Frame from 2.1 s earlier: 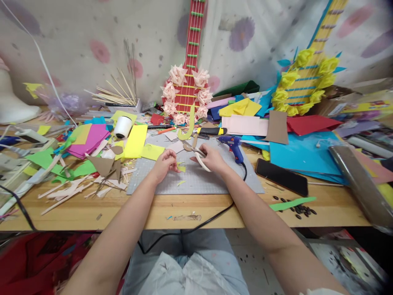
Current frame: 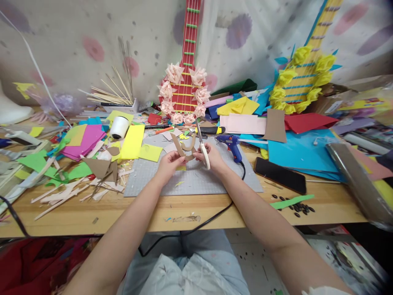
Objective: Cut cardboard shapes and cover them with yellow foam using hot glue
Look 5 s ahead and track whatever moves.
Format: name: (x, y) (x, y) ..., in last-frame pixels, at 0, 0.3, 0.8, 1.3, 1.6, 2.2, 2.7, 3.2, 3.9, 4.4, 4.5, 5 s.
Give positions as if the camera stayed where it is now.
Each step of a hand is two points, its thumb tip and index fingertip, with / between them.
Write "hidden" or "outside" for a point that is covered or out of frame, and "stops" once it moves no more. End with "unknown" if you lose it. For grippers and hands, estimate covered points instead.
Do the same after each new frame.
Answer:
white-handled scissors: (201, 145) (198, 152) (192, 158) (192, 157) (203, 153) (200, 146) (196, 149) (195, 149) (196, 159) (194, 161) stops
curved cardboard piece with yellow foam: (182, 151) (170, 150) (168, 150) (168, 150) (171, 150) (185, 163) (185, 169) (186, 168) (168, 170) (167, 171) (167, 171) (163, 172)
left hand: (188, 158)/(185, 157) (178, 151)/(174, 153) (174, 151)/(170, 151) (175, 151)/(171, 151) (172, 152)/(172, 151) (175, 153)/(177, 147) (184, 155)/(184, 154) (188, 158)/(184, 156) (174, 154)/(174, 155) stops
right hand: (191, 151)/(199, 150) (193, 157)/(202, 156) (190, 165)/(197, 161) (192, 162)/(200, 159) (196, 152)/(203, 153) (190, 156)/(198, 151) (188, 159)/(195, 153) (187, 158)/(194, 153) (198, 166)/(202, 160) (196, 165)/(200, 160) stops

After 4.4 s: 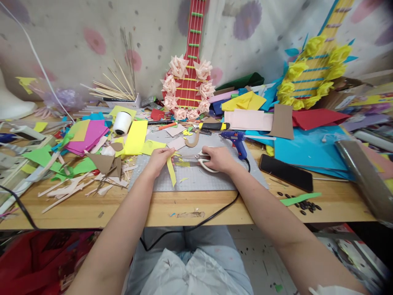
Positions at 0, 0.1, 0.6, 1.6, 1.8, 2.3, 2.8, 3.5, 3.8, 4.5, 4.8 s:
curved cardboard piece with yellow foam: (171, 167) (171, 167) (167, 167) (168, 169) (168, 170) (165, 170) (164, 169) (163, 171) (163, 171) (161, 173) (160, 173)
left hand: (178, 149)/(177, 153) (178, 149)/(177, 152) (177, 149)/(177, 153) (179, 150)/(179, 154) (180, 150)/(179, 155) (179, 151)/(179, 156) (180, 152)/(179, 156) (182, 154)/(179, 158) (182, 155)/(179, 158) (184, 157)/(178, 163) (184, 158)/(177, 164)

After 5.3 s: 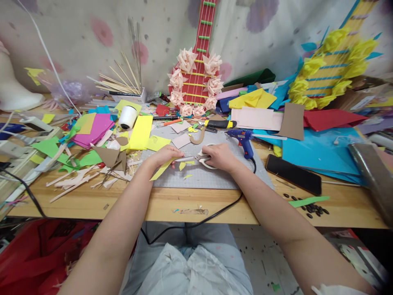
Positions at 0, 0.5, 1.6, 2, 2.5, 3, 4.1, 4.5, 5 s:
white-handled scissors: (198, 158) (208, 147) (202, 144) (199, 146) (203, 143) (207, 141) (200, 150) stops
curved cardboard piece with yellow foam: (162, 168) (177, 164) (185, 161) (182, 154) (182, 141) (191, 144) (185, 157) stops
left hand: (188, 155)/(182, 160) (186, 151)/(184, 145) (193, 146)/(187, 151) (180, 136)/(176, 142) (197, 151)/(192, 149) (193, 152)/(195, 145) (189, 145)/(182, 140) stops
right hand: (204, 158)/(205, 156) (201, 149)/(210, 148) (192, 154)/(201, 147) (191, 157)/(199, 149) (195, 152)/(203, 146) (197, 151)/(206, 146) (198, 157)/(203, 154) stops

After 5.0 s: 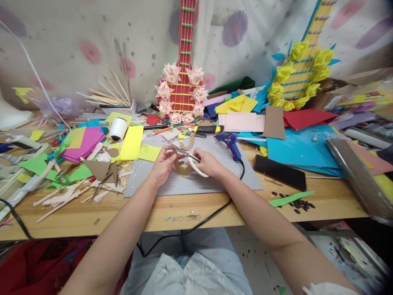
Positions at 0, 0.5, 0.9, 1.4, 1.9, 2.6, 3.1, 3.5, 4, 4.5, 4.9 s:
curved cardboard piece with yellow foam: (177, 165) (177, 165) (181, 162) (181, 165) (181, 166) (181, 166) (181, 166) (166, 166) (149, 152) (162, 159) (163, 163)
left hand: (178, 155)/(173, 149) (179, 155)/(173, 150) (181, 157)/(176, 151) (182, 157)/(176, 152) (182, 157)/(177, 152) (183, 158)/(177, 153) (182, 157)/(177, 152) (170, 152)/(166, 143) (147, 137)/(156, 140) (169, 159)/(169, 156) (171, 161)/(169, 163)
right hand: (187, 164)/(194, 161) (188, 163)/(194, 161) (187, 163)/(192, 160) (189, 163)/(193, 160) (191, 163)/(196, 161) (190, 163)/(196, 162) (191, 158)/(198, 158) (199, 158)/(201, 153) (205, 157)/(209, 156) (223, 153)/(237, 151) (226, 149)/(233, 148)

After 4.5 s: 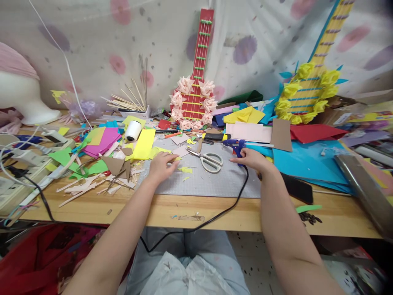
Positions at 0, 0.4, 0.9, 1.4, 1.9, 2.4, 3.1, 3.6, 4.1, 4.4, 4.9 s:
curved cardboard piece with yellow foam: (172, 160) (172, 163) (171, 159) (175, 156) (177, 157) stops
blue hot glue gun: (236, 146) (237, 148) (238, 146) (228, 143) (207, 154) (205, 154) stops
brown cardboard sheet: (281, 134) (281, 134) (281, 134) (281, 144) (277, 161) stops
right hand: (230, 160)/(243, 158) (233, 156)/(239, 156) (239, 153)/(245, 151) (224, 152)/(227, 149) (202, 159)/(204, 162) (200, 160)/(202, 159) (200, 160)/(202, 157) stops

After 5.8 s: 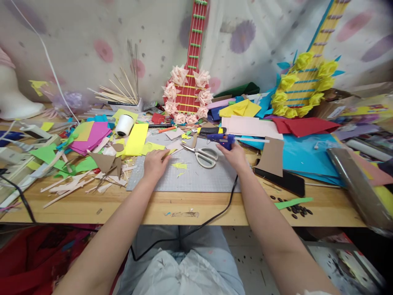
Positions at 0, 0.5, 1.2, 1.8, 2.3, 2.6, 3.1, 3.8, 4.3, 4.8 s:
curved cardboard piece with yellow foam: (170, 152) (166, 153) (174, 151) (174, 151) (174, 151) (174, 150) (175, 150) (173, 153) (160, 146) (163, 158)
left hand: (170, 155)/(170, 152) (168, 155)/(169, 150) (171, 156)/(173, 150) (171, 156)/(173, 150) (171, 156)/(173, 150) (172, 155)/(173, 150) (172, 156)/(173, 149) (173, 157)/(174, 152) (159, 148)/(159, 149) (165, 154)/(164, 154)
right hand: (217, 145)/(221, 143) (221, 149)/(229, 146) (184, 145)/(191, 145) (177, 148)/(182, 144) (176, 146)/(182, 144) (177, 145)/(183, 145) (179, 144)/(184, 145) (177, 149)/(183, 145) (204, 158)/(208, 155) (200, 153)/(203, 152)

